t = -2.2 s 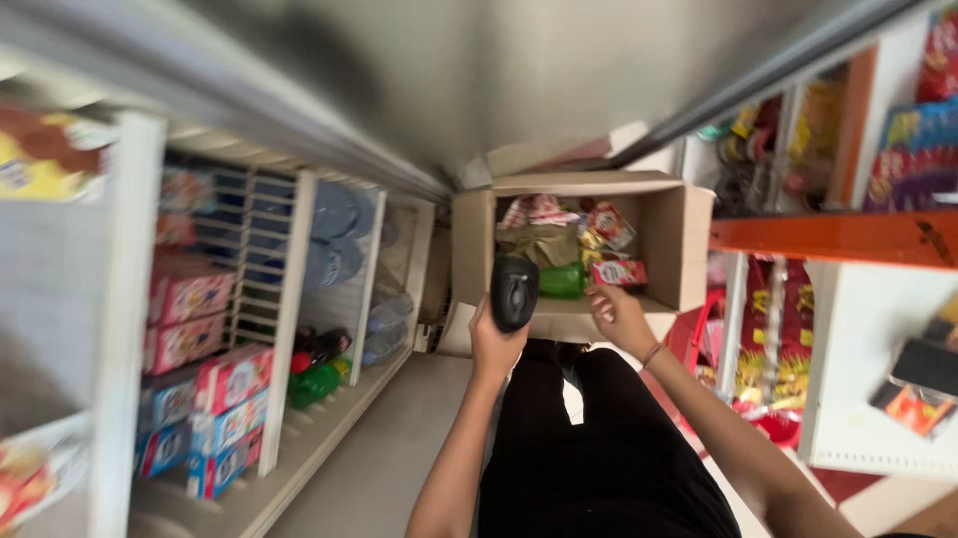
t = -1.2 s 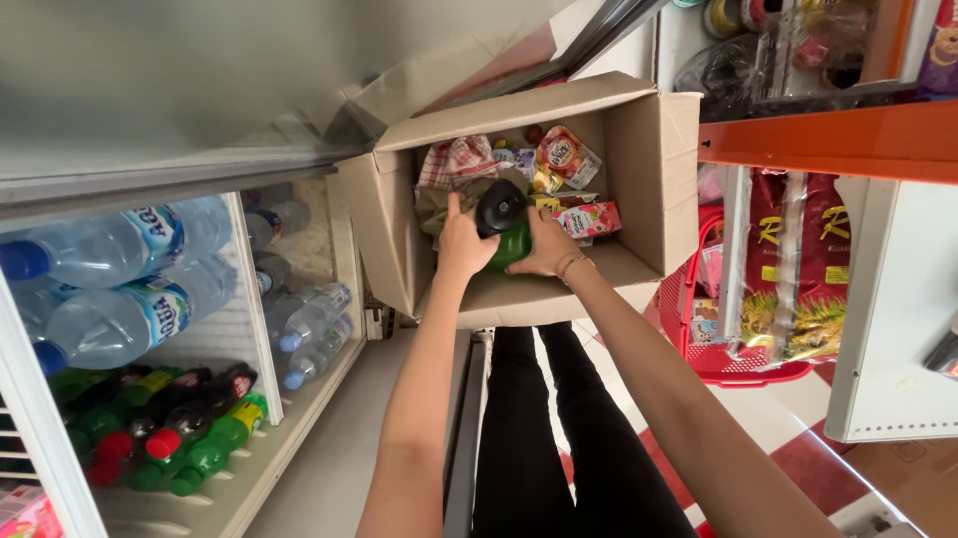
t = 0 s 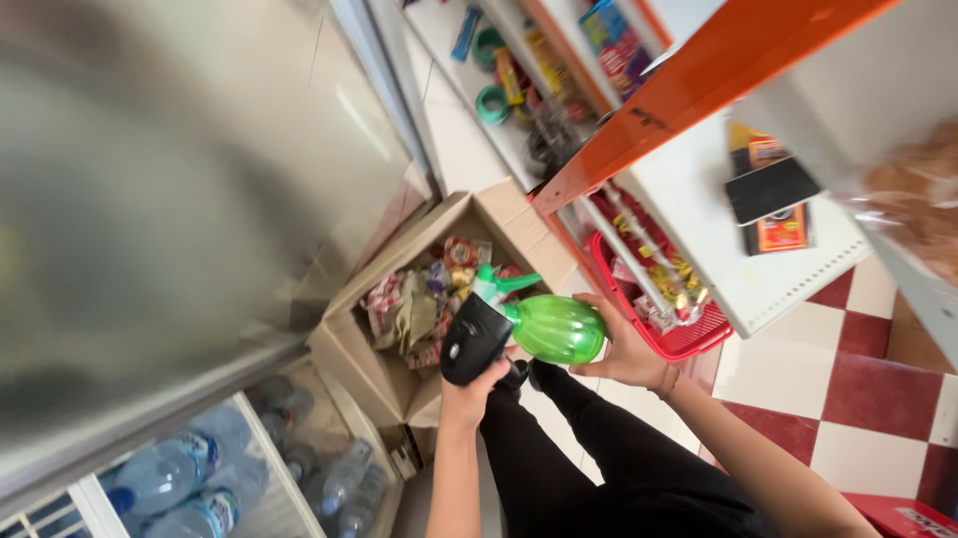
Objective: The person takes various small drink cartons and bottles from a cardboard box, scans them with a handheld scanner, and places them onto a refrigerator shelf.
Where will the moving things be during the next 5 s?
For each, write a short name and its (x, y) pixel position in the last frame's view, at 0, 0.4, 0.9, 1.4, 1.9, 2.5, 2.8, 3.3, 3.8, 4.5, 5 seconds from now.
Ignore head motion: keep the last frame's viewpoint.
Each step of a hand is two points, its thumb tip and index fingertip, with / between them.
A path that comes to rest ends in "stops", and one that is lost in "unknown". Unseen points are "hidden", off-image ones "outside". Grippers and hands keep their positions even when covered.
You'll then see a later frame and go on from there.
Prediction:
black handheld barcode scanner: (474, 339) (600, 353) (638, 303) (663, 228) (661, 203) (680, 147) (673, 148) (655, 148) (678, 115) (674, 124) (605, 176)
green spray bottle: (551, 327) (626, 305) (669, 173) (705, 108) (685, 107) (705, 76) (709, 78) (703, 84) (729, 59) (730, 57) (817, 42)
left hand: (505, 363)/(495, 329) (631, 380)/(600, 289) (668, 329)/(667, 266) (664, 246)/(679, 193) (674, 237)/(669, 187) (695, 191)/(670, 103) (691, 190)/(658, 118) (673, 189)/(664, 163) (694, 158)/(667, 108) (691, 167)/(677, 109) (629, 213)/(614, 193)
right hand: (573, 369)/(575, 297) (630, 363)/(663, 271) (704, 241)/(731, 190) (693, 168)/(678, 138) (648, 200)/(636, 172) (645, 198)/(641, 173) (646, 200)/(641, 177) (641, 191)/(633, 184) (653, 178)/(646, 165) (650, 185)/(636, 176) (658, 192)/(651, 164)

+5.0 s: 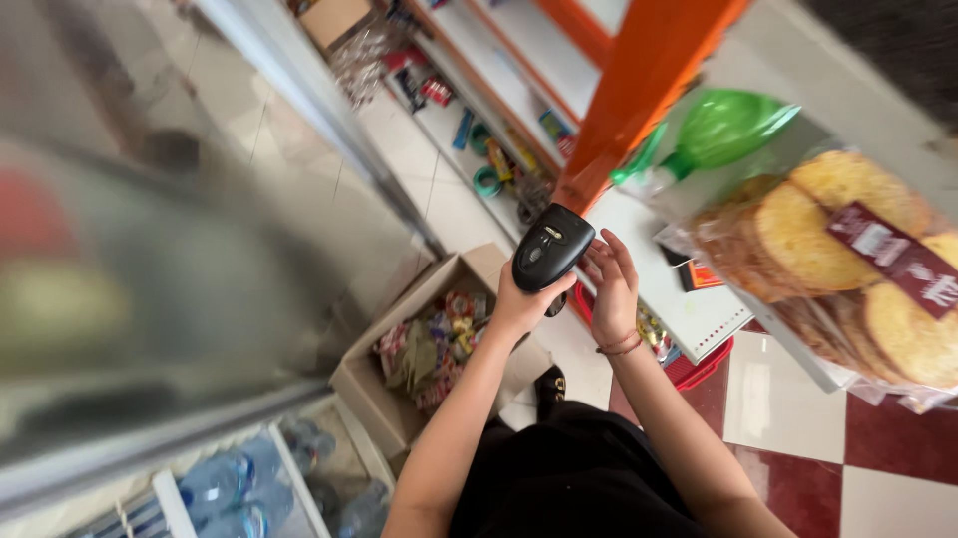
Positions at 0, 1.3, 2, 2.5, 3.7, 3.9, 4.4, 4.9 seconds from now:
black handheld barcode scanner: (551, 248) (468, 349) (466, 342) (472, 355) (438, 450) (423, 471) (407, 498) (426, 467)
purple and white Tango drink carton: hidden hidden hidden (501, 340) (460, 406) (430, 422) (433, 364) (427, 334)
olive green cloth: (415, 356) (415, 356) (472, 385) (485, 368) stops
left hand: (571, 277)/(561, 261) (481, 361)/(470, 354) (480, 356)/(469, 346) (483, 366)/(477, 368) (471, 465)/(450, 431) (454, 493)/(434, 455) (427, 527)/(407, 508) (451, 496)/(429, 474)
right hand: (606, 254)/(602, 230) (507, 356)/(502, 333) (509, 365)/(504, 359) (510, 352)/(504, 328) (467, 390)/(451, 377) (427, 448)/(422, 380) (435, 390)/(422, 342) (431, 359)/(416, 312)

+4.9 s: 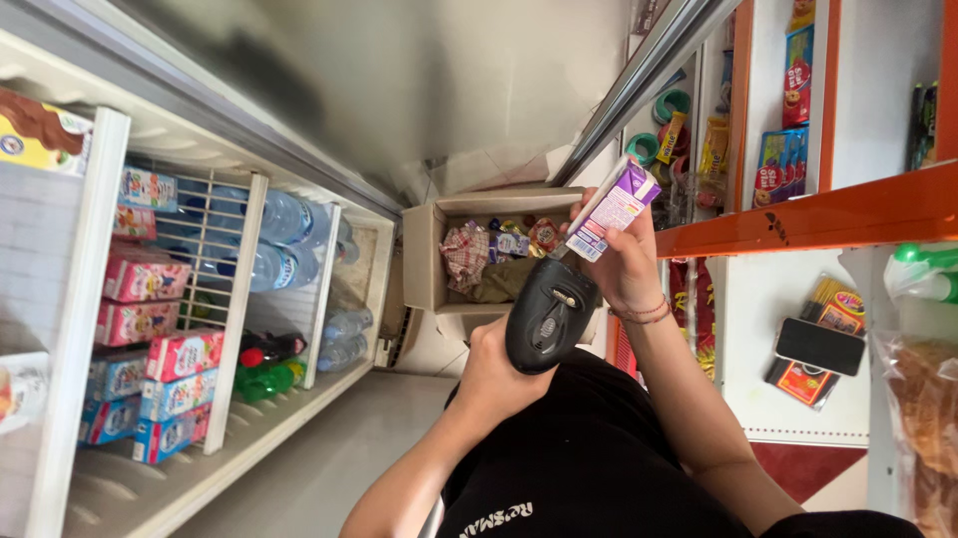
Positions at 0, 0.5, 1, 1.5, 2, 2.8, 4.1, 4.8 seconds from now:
black handheld barcode scanner: (551, 314) (540, 318) (391, 322) (244, 390) (175, 384) (137, 402) (444, 287) (489, 272)
purple and white Tango drink carton: (614, 209) (594, 199) (471, 213) (275, 285) (153, 320) (152, 317) (211, 327) (211, 327)
left hand: (561, 350)/(550, 321) (555, 356)/(538, 328) (429, 347)/(406, 322) (282, 395)/(250, 380) (202, 371)/(186, 371) (171, 395)/(72, 407) (450, 306)/(442, 292) (495, 287)/(490, 276)
right hand: (609, 231)/(611, 184) (589, 224)/(590, 163) (471, 267)/(459, 185) (275, 329)/(241, 285) (147, 339)/(97, 320) (140, 333)/(97, 316) (534, 313)/(531, 293) (534, 292)/(534, 279)

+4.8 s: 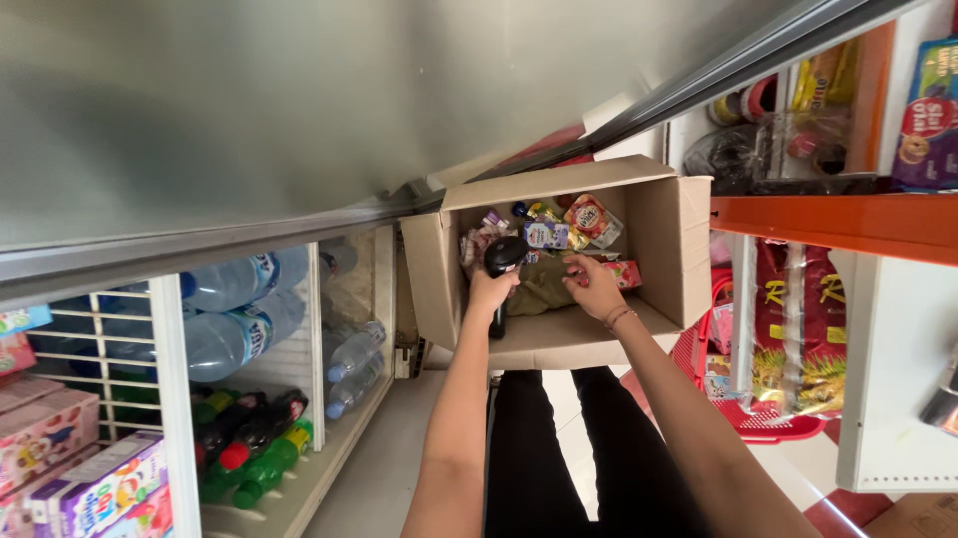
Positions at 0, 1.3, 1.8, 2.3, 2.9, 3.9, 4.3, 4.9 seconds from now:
black handheld barcode scanner: (504, 257) (488, 239) (481, 261) (548, 389) outside outside outside (160, 523)
purple blueberry yogurt drink carton: hidden (524, 237) (538, 257) (621, 321) (739, 300) (592, 383) (340, 413) (98, 453)
red and white checkered cloth: (481, 244) (580, 238) stops
left hand: (515, 278)/(507, 261) (508, 257)/(502, 251) (503, 283)/(501, 260) (596, 435)/(582, 364) outside outside outside (192, 507)/(170, 500)
right hand: (566, 282)/(565, 262) (520, 248)/(526, 223) (550, 278)/(546, 249) (638, 378)/(639, 280) (787, 370)/(814, 263) (620, 508)/(609, 400) (341, 508)/(278, 493) (73, 517)/outside

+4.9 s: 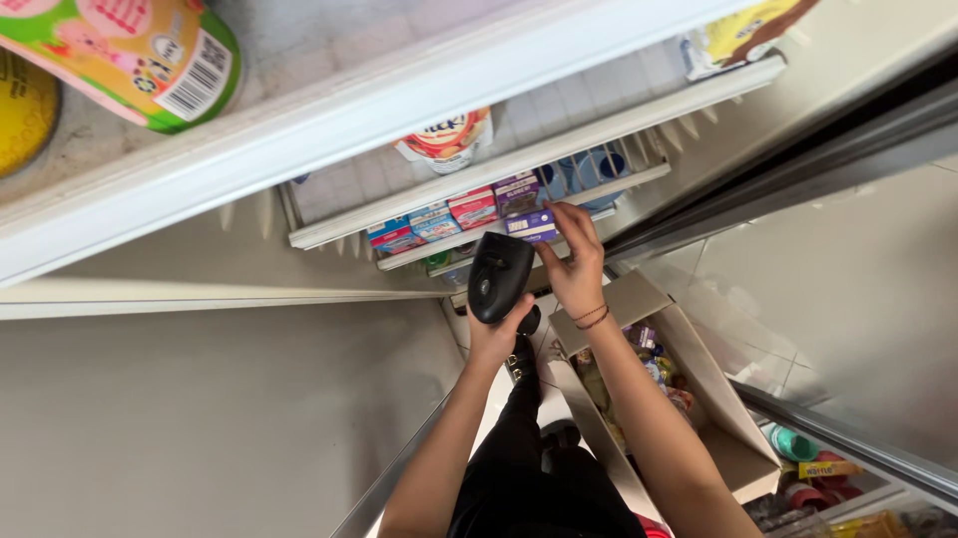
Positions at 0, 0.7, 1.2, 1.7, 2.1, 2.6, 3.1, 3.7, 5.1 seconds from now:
black handheld barcode scanner: (498, 276) (507, 259) (511, 252) (514, 256) (516, 260) (571, 311) (669, 412) (645, 399) (749, 494)
purple blueberry yogurt drink carton: (533, 226) (525, 202) (529, 200) (531, 200) (533, 200) (549, 201) stops
purple blueberry yogurt drink carton: (648, 406) (648, 406) (648, 406) (648, 406) (648, 406) (648, 406) (648, 406) (629, 417) (750, 532)
left hand: (530, 298)/(513, 276) (536, 278)/(511, 244) (539, 269)/(497, 218) (541, 271)/(503, 221) (544, 281)/(511, 241) (587, 337)/(581, 327) (656, 424)/(665, 410) (634, 407)/(637, 397) (730, 529)/(758, 505)
right hand: (537, 243)/(546, 204) (530, 219)/(540, 179) (530, 209)/(545, 170) (535, 210)/(540, 190) (538, 208)/(550, 175) (619, 351)/(635, 331) (649, 471)/(662, 460) (626, 423)/(638, 424) outside/(752, 515)

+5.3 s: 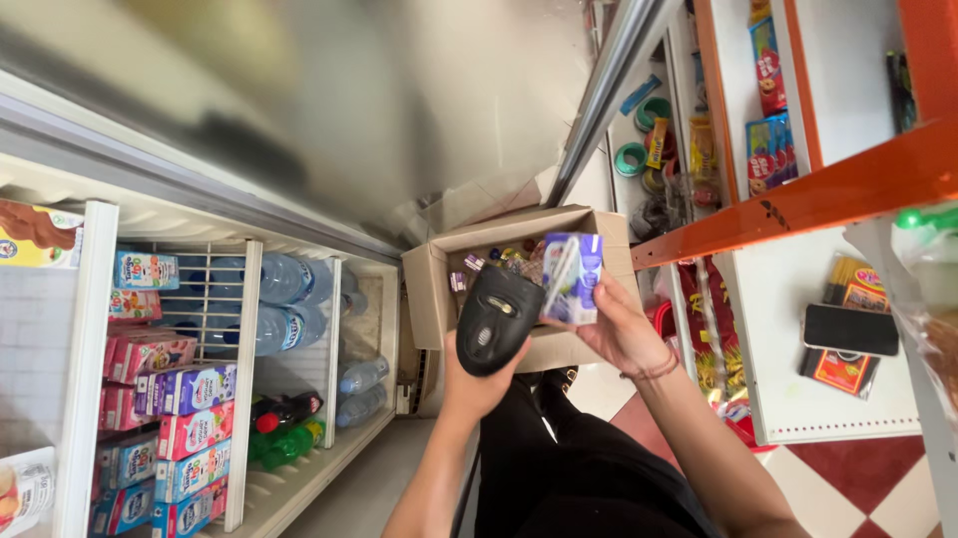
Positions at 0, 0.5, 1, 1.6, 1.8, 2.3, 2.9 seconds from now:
black handheld barcode scanner: (497, 318) (541, 366) (519, 364) (192, 536) outside outside outside
purple blueberry yogurt drink carton: (572, 278) (578, 251) (568, 260) (214, 352) outside outside outside
left hand: (528, 342)/(519, 325) (551, 394)/(538, 353) (541, 381)/(525, 356) (242, 516)/(136, 496) outside outside outside
right hand: (599, 288)/(571, 258) (580, 274)/(584, 217) (574, 275)/(558, 244) (212, 425)/(121, 368) outside outside outside

